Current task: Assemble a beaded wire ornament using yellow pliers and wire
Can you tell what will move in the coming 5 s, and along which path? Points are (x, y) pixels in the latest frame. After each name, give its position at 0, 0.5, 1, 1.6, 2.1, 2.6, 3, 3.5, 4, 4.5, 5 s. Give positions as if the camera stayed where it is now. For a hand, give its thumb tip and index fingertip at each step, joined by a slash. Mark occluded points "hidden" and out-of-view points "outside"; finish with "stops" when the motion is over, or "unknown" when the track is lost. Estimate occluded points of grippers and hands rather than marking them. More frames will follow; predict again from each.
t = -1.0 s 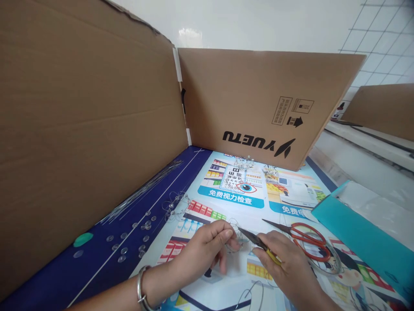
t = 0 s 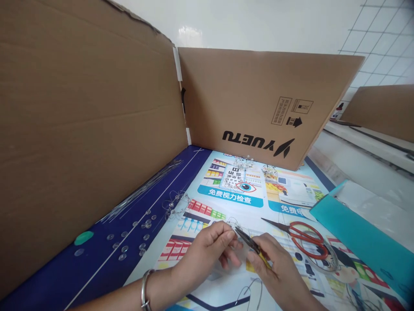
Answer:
yellow-handled pliers: (257, 249) (264, 241) (257, 234) (256, 233) (261, 236) (256, 236) (254, 236) (259, 238) (261, 238) stops
beaded wire ornament: (235, 242) (232, 235) (228, 233) (228, 236) (230, 238) (227, 244) (226, 244) (231, 244) (233, 246) stops
left hand: (198, 230)/(200, 243) (190, 215)/(189, 229) (184, 208)/(179, 218) (184, 215)/(181, 221) (184, 218)/(183, 224) (180, 226)/(178, 232) (177, 228)/(176, 233) (185, 231)/(187, 226) (187, 233)/(194, 236) (190, 233)/(193, 237) (188, 235)/(196, 232)
right hand: (215, 251)/(212, 246) (223, 241)/(220, 243) (223, 237)/(220, 235) (222, 236)/(219, 234) (223, 235)/(220, 238) (221, 240)/(217, 239) (219, 240)/(216, 238) (222, 238)/(218, 239) (223, 238)/(220, 240) (224, 238)/(221, 241) (225, 236)/(223, 240)

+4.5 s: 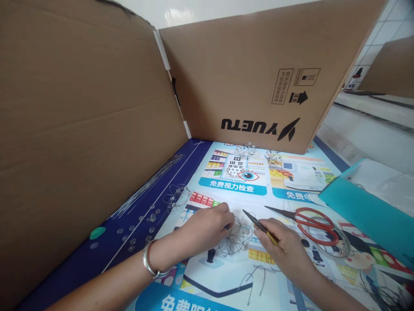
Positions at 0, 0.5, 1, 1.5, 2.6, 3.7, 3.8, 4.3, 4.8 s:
yellow-handled pliers: (265, 230) (265, 228) (264, 227) (263, 226) (274, 227) (264, 221) (262, 219) (282, 219) (282, 219)
beaded wire ornament: (234, 237) (233, 238) (232, 238) (230, 238) (233, 241) (230, 238) (229, 237) (224, 239) (224, 239)
left hand: (188, 223)/(191, 227) (185, 225)/(194, 222) (185, 226)/(194, 217) (185, 226)/(191, 220) (188, 225)/(192, 221) (186, 219)/(193, 219) (185, 219)/(192, 219) (183, 221)/(190, 222) (183, 221)/(190, 222)
right hand: (223, 228)/(221, 231) (224, 225)/(223, 229) (225, 226)/(224, 222) (225, 226)/(224, 221) (236, 226)/(237, 223) (228, 231)/(229, 212) (227, 230)/(226, 215) (201, 230)/(201, 241) (199, 230)/(196, 237)

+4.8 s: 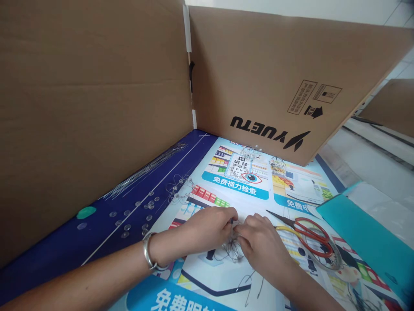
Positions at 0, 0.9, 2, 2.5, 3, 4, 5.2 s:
left hand: (193, 221)/(198, 222) (189, 225)/(208, 221) (186, 217)/(207, 214) (190, 220)/(210, 218) (192, 223)/(211, 222) (195, 222)/(203, 222) (193, 220)/(197, 228)
right hand: (207, 233)/(203, 239) (213, 237)/(202, 234) (219, 226)/(215, 229) (216, 232)/(211, 228) (212, 233)/(206, 228) (213, 231)/(207, 230) (213, 234)/(204, 218)

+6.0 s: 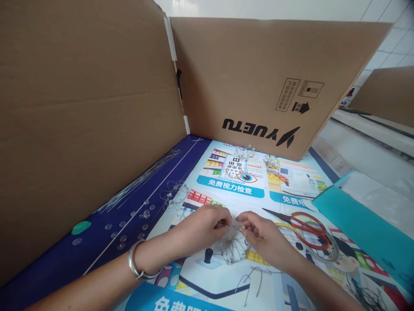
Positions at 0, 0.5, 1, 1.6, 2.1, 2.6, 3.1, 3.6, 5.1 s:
left hand: (185, 223)/(191, 228) (188, 226)/(196, 225) (188, 227)/(199, 225) (185, 226)/(193, 227) (183, 226)/(191, 229) (182, 226)/(190, 228) (182, 225)/(190, 227) (182, 223)/(187, 225) (184, 217)/(191, 220)
right hand: (209, 228)/(200, 220) (206, 231)/(199, 228) (207, 230)/(200, 225) (206, 223)/(195, 228) (207, 223)/(198, 224) (205, 216)/(202, 213) (208, 218)/(207, 216) stops

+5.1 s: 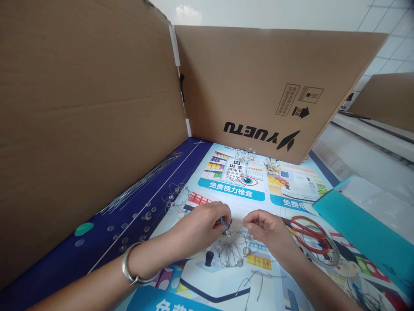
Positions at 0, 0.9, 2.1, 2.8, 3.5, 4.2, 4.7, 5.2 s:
left hand: (185, 220)/(192, 223) (185, 224)/(192, 225) (185, 217)/(187, 221) (188, 217)/(192, 218) (190, 235)/(190, 228) (185, 234)/(190, 225) (186, 231)/(193, 221) (185, 227)/(190, 217)
right hand: (210, 222)/(209, 220) (210, 222)/(209, 220) (209, 222)/(207, 221) (198, 221)/(196, 224) (207, 214)/(210, 221) stops

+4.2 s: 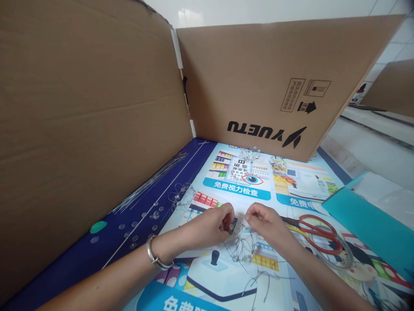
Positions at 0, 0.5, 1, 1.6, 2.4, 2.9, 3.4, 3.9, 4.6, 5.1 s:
beaded wire ornament: (241, 242) (243, 243) (242, 241) (237, 239) (233, 239) stops
left hand: (190, 233)/(195, 224) (191, 231)/(197, 221) (190, 227)/(195, 217) (185, 221)/(191, 216) (183, 221)/(189, 214) (183, 222)/(189, 214) (182, 222)/(190, 215) (182, 226)/(191, 215) (181, 226)/(193, 216) (182, 221)/(188, 215)

